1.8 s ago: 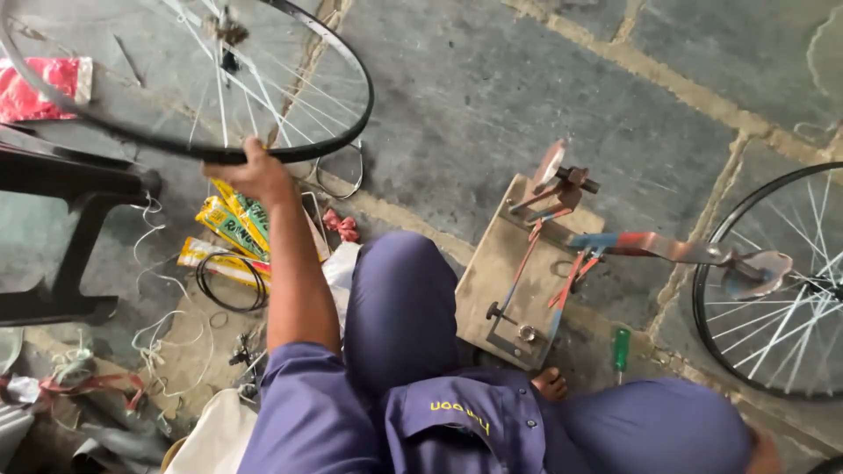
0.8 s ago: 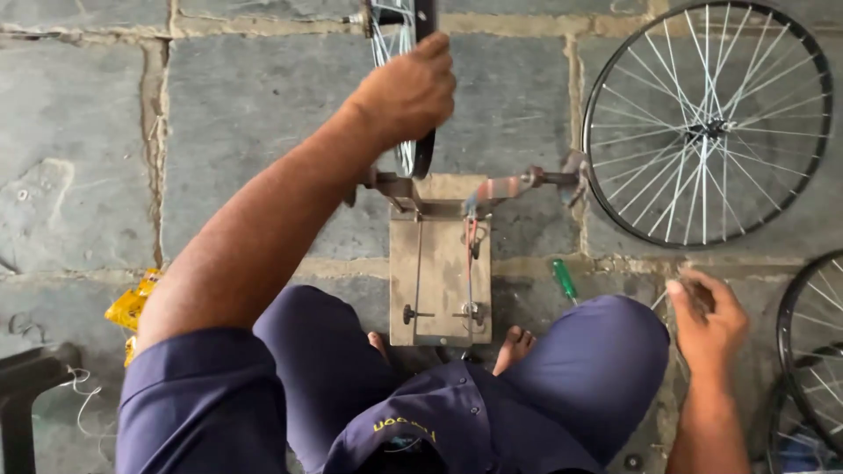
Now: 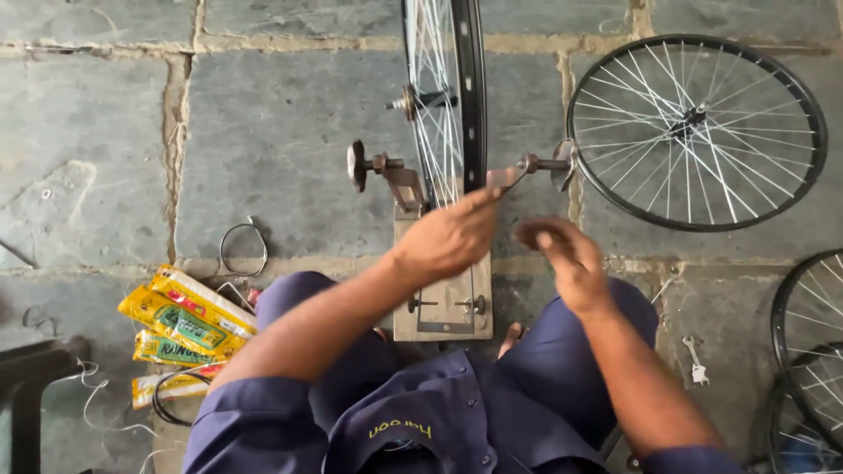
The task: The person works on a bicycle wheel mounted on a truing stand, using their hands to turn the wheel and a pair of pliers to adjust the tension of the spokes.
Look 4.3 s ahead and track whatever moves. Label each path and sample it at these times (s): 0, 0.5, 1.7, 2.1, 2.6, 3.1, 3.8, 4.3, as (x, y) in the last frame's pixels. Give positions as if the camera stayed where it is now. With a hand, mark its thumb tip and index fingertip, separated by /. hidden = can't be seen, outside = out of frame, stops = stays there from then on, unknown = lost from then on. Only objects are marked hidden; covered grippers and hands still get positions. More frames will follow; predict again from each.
black-rimmed spoked bicycle wheel: (441, 99) (468, 131) (510, 176) (513, 175) (495, 135) (480, 147) (463, 145) (462, 146)
metal truing stand hand knob: (357, 166) (357, 166) hidden hidden (366, 141) (351, 136) stops
metal truing stand hand knob: (565, 165) (565, 165) (565, 165) (565, 165) (565, 165) (565, 165) (550, 144) (543, 143)
left hand: (477, 236)/(483, 214) (461, 287)/(490, 291) (399, 167)/(373, 153) (403, 168)/(375, 156) (401, 172)/(357, 134) (447, 129)/(418, 82) (440, 131)/(425, 103) (436, 129)/(421, 106)
right hand: (544, 234)/(532, 219) (455, 140)/(452, 139) (470, 152)/(463, 144) (467, 154)/(472, 163) (468, 162)/(467, 148) (459, 170)/(452, 160) (581, 120)/(550, 121) (599, 123)/(563, 118)

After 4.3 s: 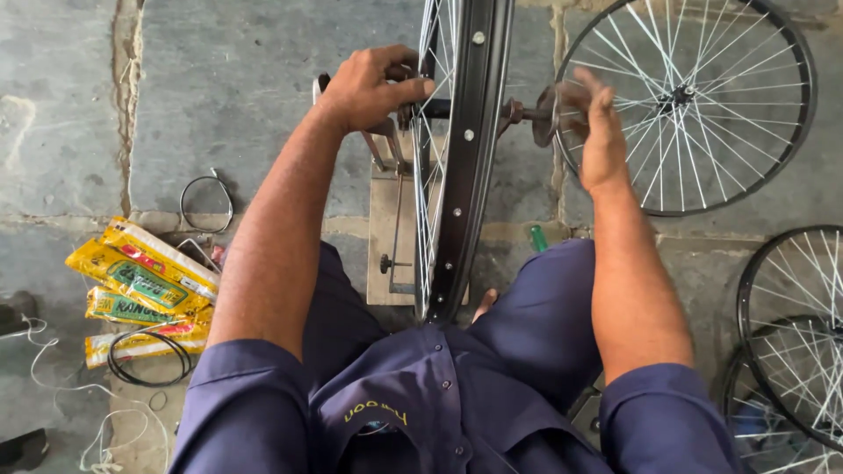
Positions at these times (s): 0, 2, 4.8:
black-rimmed spoked bicycle wheel: (454, 111) (489, 77) (488, 116)
left hand: (425, 89)/(409, 59) (381, 52)/(367, 66) (393, 78)/(369, 75)
right hand: (611, 95)/(569, 84) (593, 76)/(597, 79) (499, 110)/(521, 87)

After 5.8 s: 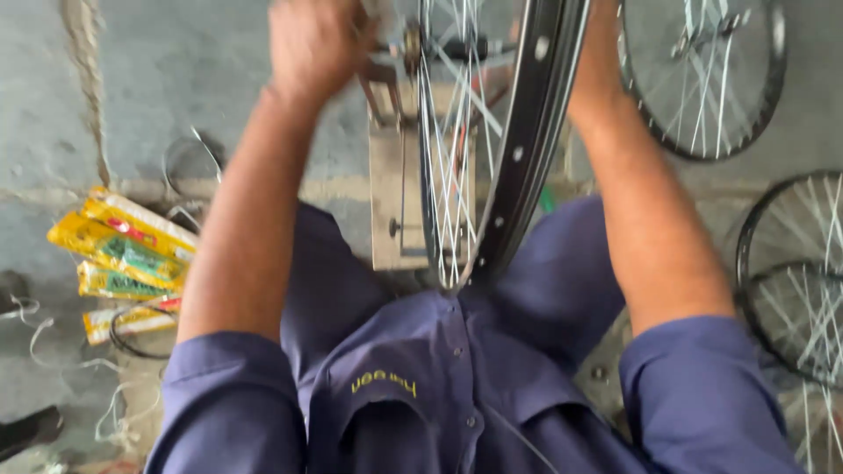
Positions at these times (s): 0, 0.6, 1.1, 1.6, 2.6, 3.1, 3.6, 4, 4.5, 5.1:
black-rimmed spoked bicycle wheel: (481, 53) (490, 47) (485, 41) (483, 39) (454, 89) (511, 128) (484, 109) (454, 105) stops
red and black groove-joint pliers: hidden hidden hidden hidden hidden (580, 334) (558, 322) (641, 294) (739, 351) (401, 136)
long-nose pliers with one red handle: hidden hidden hidden hidden hidden (598, 307) (572, 288) (650, 244) (789, 246) (719, 266)
left hand: (378, 23)/(359, 22) (394, 30)/outside (401, 58)/(396, 7) (406, 51)/(401, 20) (434, 218)/(422, 192) (427, 299)/(411, 229) (446, 307)/(381, 219) (519, 352)/(522, 350) (629, 370)/(669, 266) (436, 169)/(411, 135)
right hand: (510, 71)/(519, 32) (500, 77)/(538, 16) (492, 69)/(504, 23) (497, 54)/(503, 37) unknown

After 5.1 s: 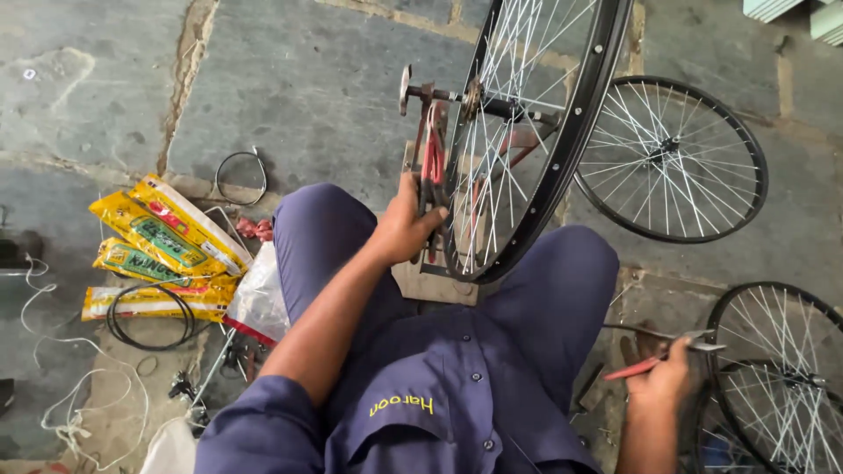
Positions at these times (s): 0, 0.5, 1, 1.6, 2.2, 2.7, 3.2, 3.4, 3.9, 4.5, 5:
red and black groove-joint pliers: (431, 165) (444, 162) (434, 162) (437, 164) (435, 167) (437, 176) (443, 172) (444, 172) (443, 179) (445, 181) (438, 185)
long-nose pliers with one red handle: (665, 349) (625, 352) (611, 360) (613, 354) (749, 322) (543, 267) (527, 277) (519, 262) (499, 226) (504, 222) (509, 219)
left hand: (444, 208)/(428, 179) (451, 217)/(439, 170) (441, 208)/(428, 160) (444, 207)/(435, 158) (445, 205)/(438, 162) (440, 211)/(426, 165) (442, 216)/(433, 164) (440, 217)/(427, 166) (451, 215)/(439, 164) (439, 214)/(440, 162) (435, 220)/(433, 166)
right hand: (687, 336)/(665, 334) (635, 332)/(624, 329) (617, 338)/(606, 346) (615, 335)/(610, 346) (748, 320)/(736, 312) (531, 247)/(525, 235) (513, 255)/(508, 255) (507, 255)/(504, 259) (491, 248)/(498, 225) (476, 202)/(479, 180) (496, 202)/(477, 209)

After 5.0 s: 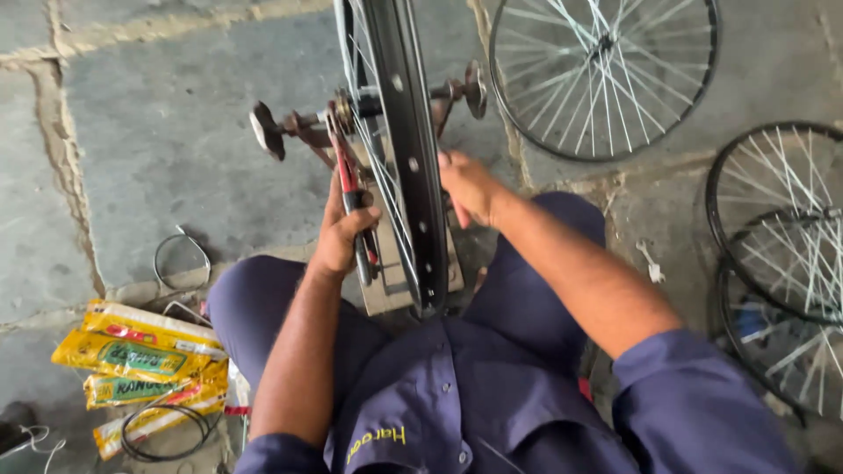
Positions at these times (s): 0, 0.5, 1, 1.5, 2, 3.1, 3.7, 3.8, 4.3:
black-rimmed spoked bicycle wheel: (389, 103) (389, 103) (389, 103) (389, 103) (389, 103) (389, 103) (389, 103) (389, 103) (370, 95)
red and black groove-joint pliers: (350, 191) (349, 191) (364, 181) (371, 183) (375, 182) (375, 186) (355, 203) (352, 245) (732, 275)
long-nose pliers with one red handle: (450, 184) (450, 164) (450, 146) (468, 161) (446, 159) (459, 176) (508, 239) (544, 233) (679, 264)
left hand: (375, 217)/(353, 157) (375, 219)/(351, 157) (390, 212)/(360, 153) (402, 226)/(355, 158) (406, 222)/(360, 158) (404, 226)/(358, 159) (388, 243)/(351, 178) (392, 289)/(322, 229) (445, 186)/(295, 96)
right hand: (436, 165)/(422, 178) (423, 174)/(427, 141) (436, 173)/(432, 172) (448, 190)/(450, 193) (438, 183)/(435, 150) (453, 186)/(439, 194) (480, 226)/(482, 206) (503, 253)/(515, 219) (715, 264)/(746, 232)

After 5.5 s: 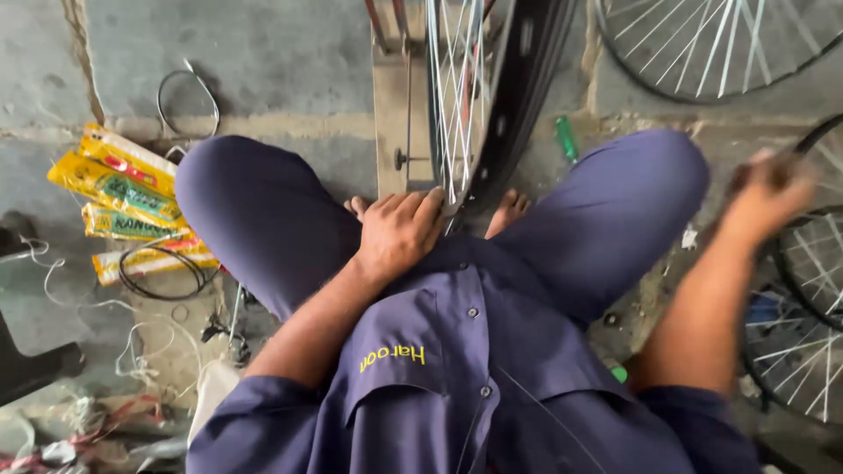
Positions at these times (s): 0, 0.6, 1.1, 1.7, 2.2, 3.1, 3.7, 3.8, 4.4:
black-rimmed spoked bicycle wheel: (490, 53) (490, 53) (507, 50) (505, 48) (509, 17) outside outside outside outside
left hand: (444, 214)/(440, 190) (449, 227)/(450, 207) (447, 222)/(445, 195) (428, 211)/(432, 184) (457, 219)/(443, 198) unknown
right hand: (769, 158)/(783, 157) (484, 138)/(491, 127) (455, 144)/(461, 136) (447, 124)/(453, 120) (498, 10)/(496, 14) outside outside outside outside

